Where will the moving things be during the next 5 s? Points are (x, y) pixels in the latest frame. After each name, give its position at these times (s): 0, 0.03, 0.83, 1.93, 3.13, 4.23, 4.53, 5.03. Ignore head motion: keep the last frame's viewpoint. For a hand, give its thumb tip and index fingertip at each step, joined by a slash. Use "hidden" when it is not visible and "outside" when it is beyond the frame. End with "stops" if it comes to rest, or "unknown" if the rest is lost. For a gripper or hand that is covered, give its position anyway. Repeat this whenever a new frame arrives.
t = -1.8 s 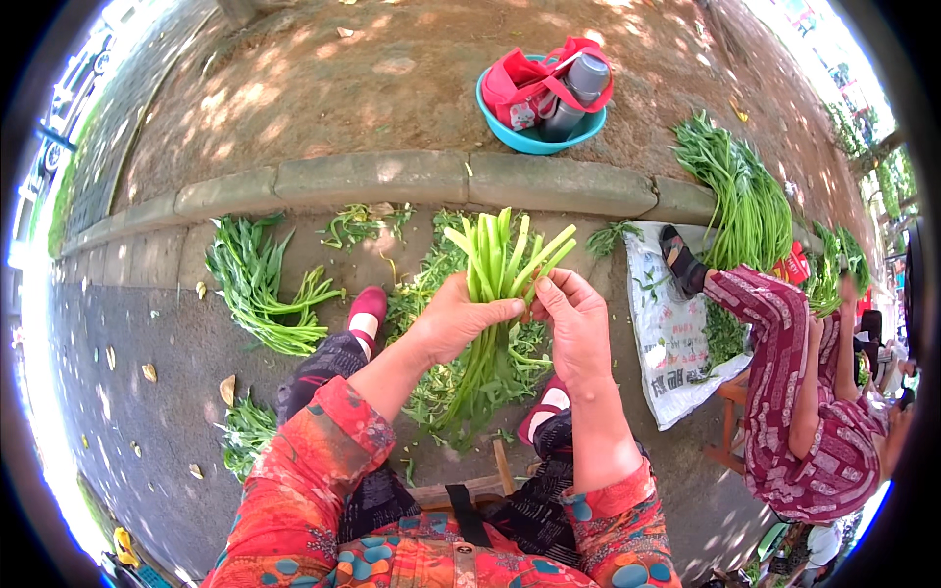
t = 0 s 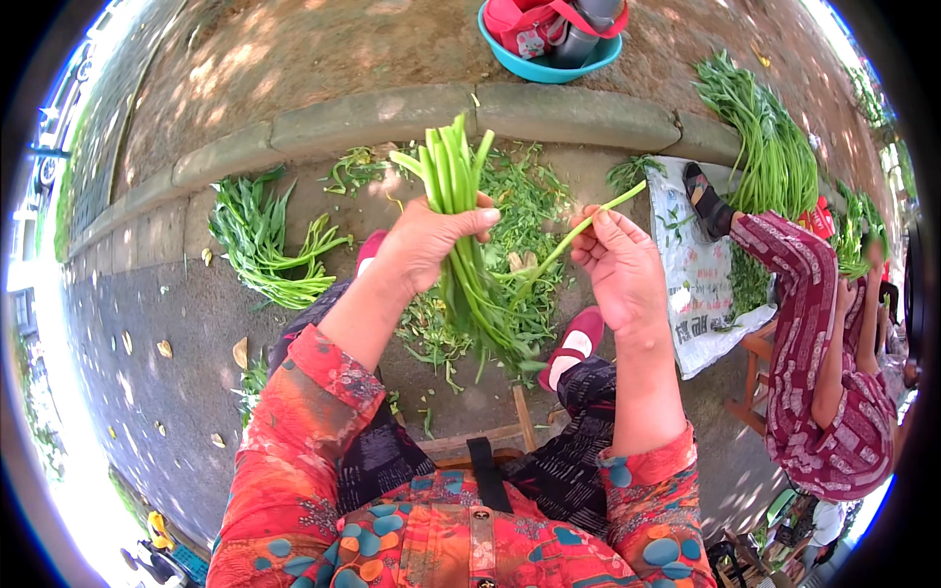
bunch of green water spinach: (462, 247) (453, 242) (381, 186) (456, 246) (450, 248) (421, 226) (425, 232) (425, 241)
single water spinach stalk: (559, 250) (562, 252) (589, 267) (503, 233) (502, 234) hidden hidden hidden
left hand: (495, 215)/(488, 203) (491, 211)/(482, 198) (423, 168)/(411, 161) (499, 242)/(488, 236) (497, 238)/(485, 235) (381, 185)/(406, 177) (359, 201)/(381, 193) (372, 206)/(397, 197)
right hand: (603, 212)/(589, 211) (607, 212)/(592, 210) (612, 219)/(598, 205) (610, 213)/(608, 202) (584, 244)/(586, 242) (666, 201)/(656, 202) (661, 203)/(648, 201) (636, 221)/(628, 202)

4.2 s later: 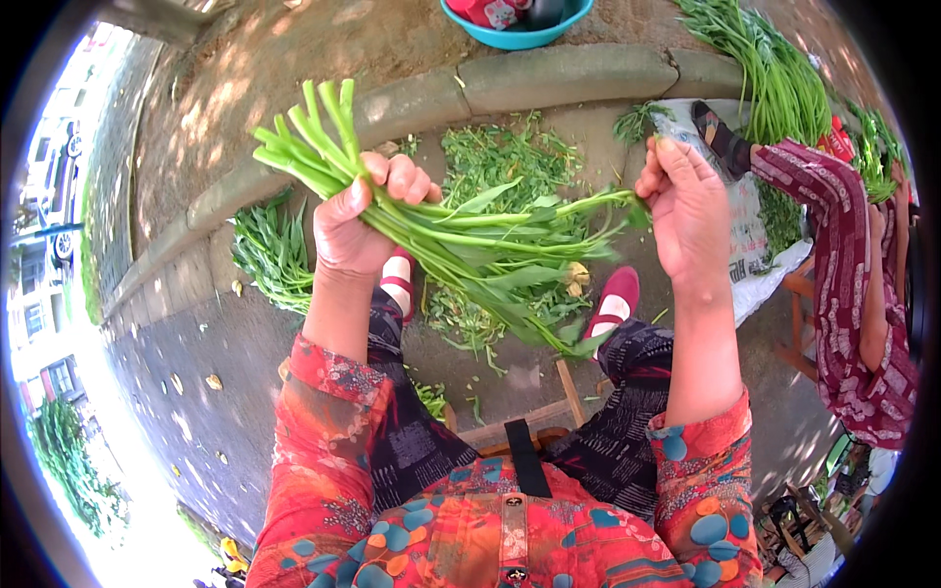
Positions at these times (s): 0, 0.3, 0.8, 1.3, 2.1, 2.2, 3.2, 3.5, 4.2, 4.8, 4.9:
bunch of green water spinach: (404, 223) (408, 229) (410, 237) (404, 252) (428, 234) (428, 233) (407, 254) (418, 254) (439, 241) (458, 248) (453, 242)
single water spinach stalk: hidden hidden hidden hidden (486, 214) (486, 215) (459, 214) (467, 221) (494, 207) (510, 220) (503, 212)
left hand: (354, 192)/(380, 178) (335, 214)/(356, 201) (349, 215)/(373, 200) (344, 255)/(368, 242) (473, 223)/(465, 210) (473, 222)/(465, 213) (429, 212)/(426, 204) (449, 227)/(444, 219) (482, 218)/(473, 210) (500, 224)/(489, 216) (494, 222)/(483, 214)
right hand: (665, 144)/(655, 146) (660, 146)/(646, 147) (639, 171)/(625, 153) (618, 170)/(600, 160) (575, 194)/(569, 177) (571, 200)/(567, 183) (535, 239)/(547, 238) (551, 223)/(554, 220) (565, 186)/(561, 189) (618, 181)/(615, 185) (648, 160)/(642, 166)

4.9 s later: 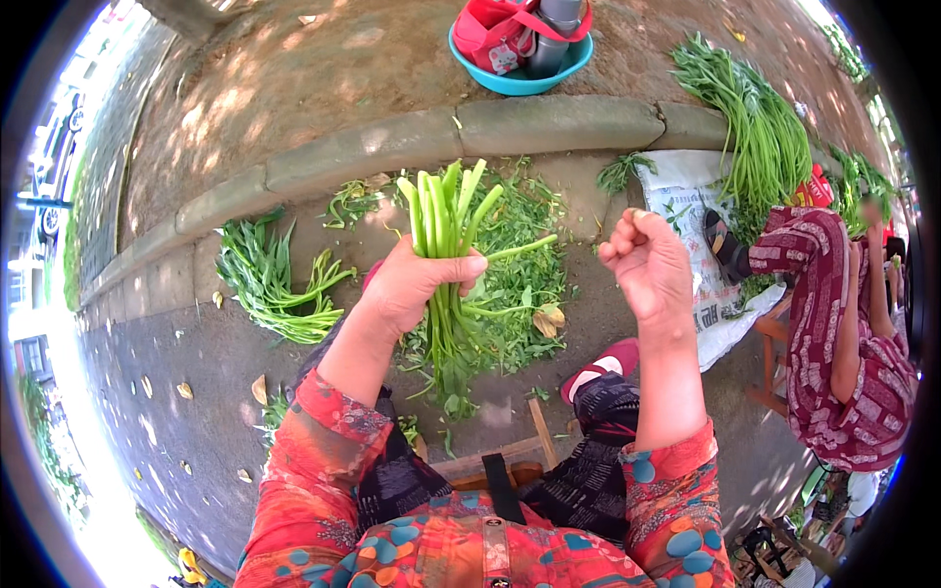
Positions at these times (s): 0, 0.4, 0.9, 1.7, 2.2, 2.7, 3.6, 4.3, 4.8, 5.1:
right hand: (630, 214)/(624, 220) (590, 222)/(580, 205) (543, 240)/(540, 234) (546, 255)/(547, 250) (554, 245)/(556, 241) unknown

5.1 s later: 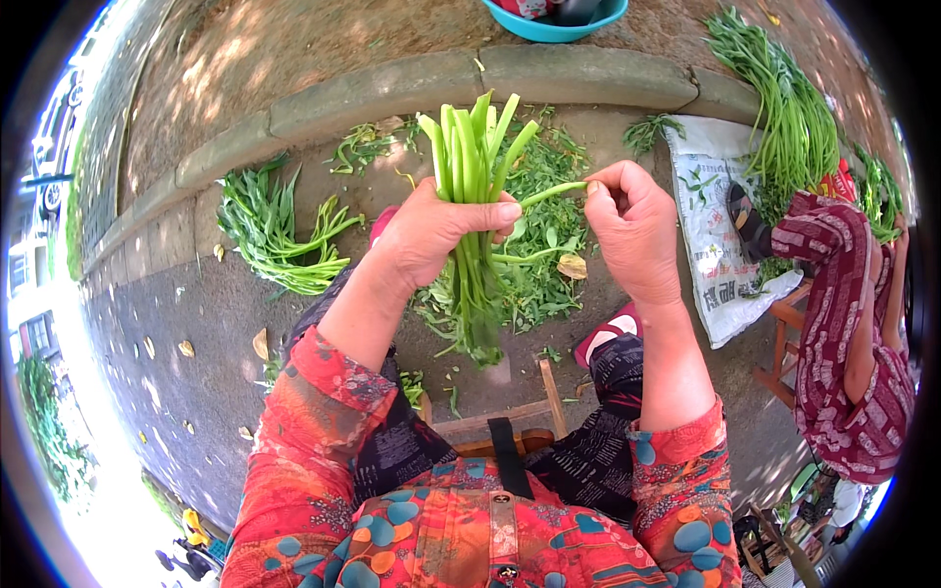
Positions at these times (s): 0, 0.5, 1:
single water spinach stalk: (525, 203) (502, 165) (519, 194)
left hand: (518, 211)/(508, 200) (491, 173)/(497, 179) (508, 176)/(515, 182)
right hand: (592, 189)/(590, 189) (622, 172)/(612, 153) (524, 229)/(528, 224)

